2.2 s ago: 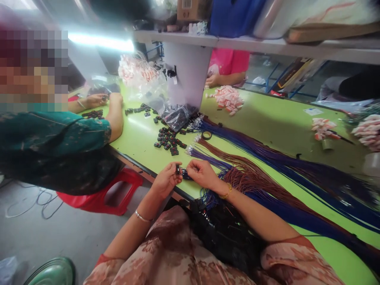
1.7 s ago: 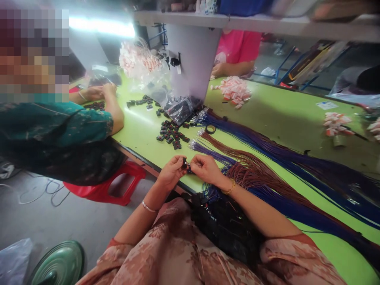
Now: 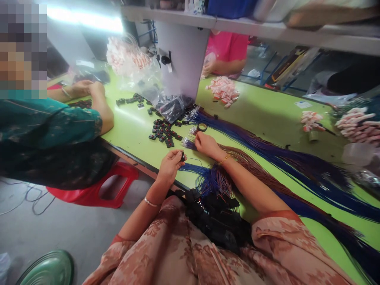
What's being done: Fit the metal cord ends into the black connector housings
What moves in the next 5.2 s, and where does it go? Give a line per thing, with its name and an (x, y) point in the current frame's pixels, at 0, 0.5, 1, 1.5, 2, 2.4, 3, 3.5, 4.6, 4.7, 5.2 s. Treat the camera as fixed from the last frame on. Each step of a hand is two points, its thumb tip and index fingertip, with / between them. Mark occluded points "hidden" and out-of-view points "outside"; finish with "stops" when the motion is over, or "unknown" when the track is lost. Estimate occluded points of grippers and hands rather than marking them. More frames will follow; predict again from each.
black connector housing: (182, 157) (181, 155) (183, 156) (185, 159) (185, 156) (187, 154) (188, 154) (191, 158) (190, 159) (190, 159) (191, 161)
purple cord with metal end: (194, 139) (185, 155) (186, 157) (188, 159) hidden hidden hidden hidden hidden hidden hidden
brown cord with metal end: hidden hidden hidden hidden (195, 133) (192, 141) (193, 155) (193, 158) (193, 160) stops
left hand: (183, 152)/(182, 152) (181, 150)/(181, 151) (182, 152)/(183, 152) (186, 155)/(184, 155) (187, 150)/(185, 151) (187, 150)/(186, 151) (188, 150)/(188, 151) (190, 153)/(188, 153) (190, 154)/(186, 156) stops
right hand: (196, 140)/(196, 141) (187, 155)/(190, 159) (188, 162)/(193, 165) (190, 162)/(192, 167) (197, 137)/(196, 138) (195, 141)/(195, 142) (196, 157)/(196, 157) (195, 158)/(194, 158) (194, 162)/(193, 161) (194, 161)/(193, 160) (194, 161)/(196, 165)

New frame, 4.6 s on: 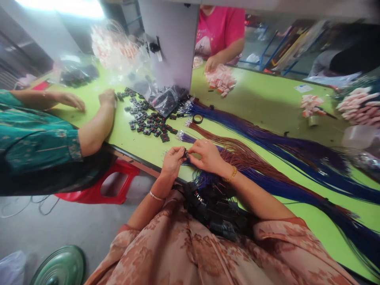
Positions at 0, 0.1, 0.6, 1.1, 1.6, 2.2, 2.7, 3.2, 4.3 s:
black connector housing: hidden hidden hidden hidden hidden (163, 141) (174, 150) (178, 154) (182, 156)
left hand: (185, 148)/(182, 150) (185, 148)/(182, 150) (187, 150)/(184, 151) (189, 150)/(186, 151) (253, 228)/(246, 208) (163, 145)/(165, 142) (174, 150)/(173, 146) (178, 153)/(178, 149) (182, 154)/(178, 153)

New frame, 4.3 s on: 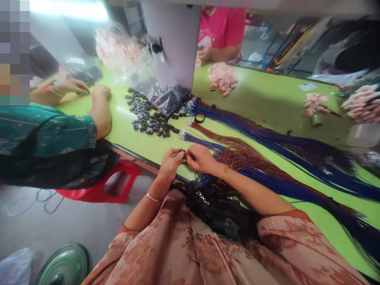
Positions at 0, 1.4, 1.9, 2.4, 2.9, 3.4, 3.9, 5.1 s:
purple cord with metal end: hidden (190, 150) (189, 152) (190, 154) (199, 151) (199, 151) hidden hidden
brown cord with metal end: hidden hidden hidden hidden (202, 128) (193, 126) (190, 150) (191, 154)
right hand: (188, 159)/(187, 160) (191, 152)/(194, 156) (191, 153)/(192, 157) (189, 155)/(191, 158) (205, 128)/(205, 131) (196, 129)/(194, 130) (192, 149)/(194, 152) (191, 155)/(192, 155)

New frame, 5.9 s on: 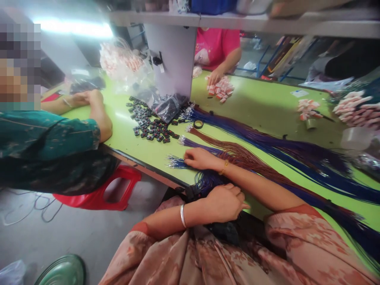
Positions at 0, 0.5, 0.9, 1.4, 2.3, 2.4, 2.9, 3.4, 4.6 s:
black connector housing: hidden hidden (168, 145) (164, 146) (183, 158) (183, 158) (183, 159) (184, 156) (186, 155)
blue cord with metal end: hidden hidden hidden hidden (187, 159) (187, 159) (186, 159) (196, 159) hidden
purple cord with metal end: hidden hidden hidden hidden hidden hidden hidden (191, 142) (190, 154)
left hand: (249, 210)/(242, 203) (166, 141)/(169, 141) (165, 148)/(167, 145) (168, 151)/(167, 143) (184, 157)/(183, 153) (184, 157)/(184, 152) (187, 158)/(183, 155) (188, 156)/(184, 153) (187, 154)/(186, 151)
right hand: (187, 160)/(188, 161) (187, 160)/(187, 161) (188, 160)/(189, 161) (190, 158)/(189, 159) (189, 160)/(195, 164) (190, 160)/(196, 163) (189, 161)/(190, 164) (191, 147)/(192, 146) (193, 156)/(194, 158)

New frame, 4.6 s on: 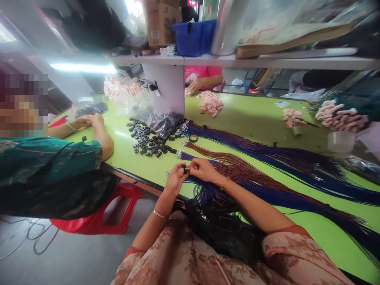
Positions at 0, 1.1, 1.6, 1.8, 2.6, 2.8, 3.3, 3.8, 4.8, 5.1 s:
black connector housing: (185, 169) (186, 171) (186, 170) (186, 171) (186, 171) (186, 170) (188, 171) (192, 172) hidden hidden
purple cord with metal end: (188, 168) (188, 171) (198, 171) (198, 171) hidden hidden hidden hidden hidden hidden
brown cord with metal end: hidden hidden (199, 147) (193, 143) (191, 169) (190, 170) (190, 171) (196, 169) hidden hidden
left hand: (185, 168)/(184, 165) (188, 169)/(185, 167) (188, 169)/(185, 167) (188, 169)/(186, 167) (186, 170)/(185, 166) (186, 170)/(185, 166) (189, 171)/(186, 168) (197, 176)/(197, 171) (159, 158)/(163, 157) unknown
right hand: (191, 170)/(192, 171) (190, 171)/(190, 172) (201, 145)/(202, 147) (197, 143)/(197, 143) (193, 169)/(195, 171) (193, 169)/(195, 172) (192, 170)/(193, 173) (194, 164)/(195, 168) (186, 174)/(187, 176) (187, 170)/(187, 172)

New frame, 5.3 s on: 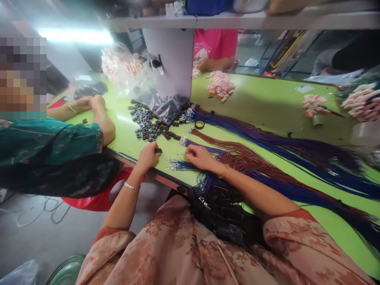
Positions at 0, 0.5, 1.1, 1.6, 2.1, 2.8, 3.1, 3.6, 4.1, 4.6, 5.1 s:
black connector housing: (159, 150) (173, 152) (179, 155) (182, 159) (182, 156) (185, 153) (185, 154) (187, 156) (187, 156) (187, 152) (188, 152)
blue cord with metal end: (185, 155) (182, 155) (183, 157) (184, 160) (194, 159) hidden hidden hidden hidden hidden hidden
purple cord with metal end: hidden hidden hidden hidden (194, 143) (187, 148) (189, 154) (189, 156) (190, 157) (197, 157) (201, 153)
left hand: (160, 153)/(160, 149) (173, 152)/(173, 147) (179, 156)/(180, 150) (184, 159)/(182, 156) (184, 155)/(183, 151) (185, 153)/(185, 150) (185, 154)/(185, 150) (186, 154)/(187, 151) (188, 155)/(187, 153) (189, 152)/(188, 149) (188, 152)/(188, 148)
right hand: (190, 156)/(189, 158) (185, 155)/(186, 157) (184, 158)/(189, 161) (186, 163)/(188, 166) (197, 143)/(197, 144) (190, 149)/(190, 150) (192, 156)/(193, 156) (191, 157)/(192, 158) (191, 159)/(192, 160) (195, 147)/(195, 149) (208, 132)/(207, 134)

